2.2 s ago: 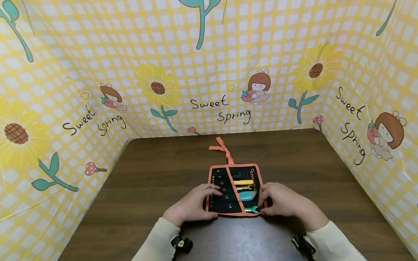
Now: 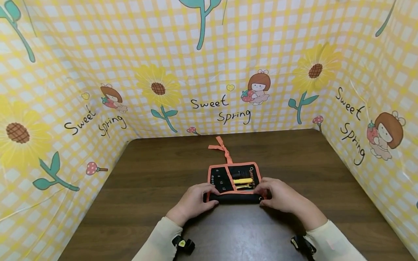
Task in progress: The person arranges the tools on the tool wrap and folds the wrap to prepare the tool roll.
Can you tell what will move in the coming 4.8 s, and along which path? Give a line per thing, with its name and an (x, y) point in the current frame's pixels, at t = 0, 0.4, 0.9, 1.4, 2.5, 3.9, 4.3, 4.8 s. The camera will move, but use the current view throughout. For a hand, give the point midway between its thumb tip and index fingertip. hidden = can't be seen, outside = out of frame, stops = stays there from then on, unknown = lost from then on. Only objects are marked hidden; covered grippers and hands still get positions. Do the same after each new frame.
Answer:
black tool wrap with orange trim: (234, 185) (235, 186) (234, 187) (237, 193) (238, 193) (236, 192) (237, 194) (237, 197)

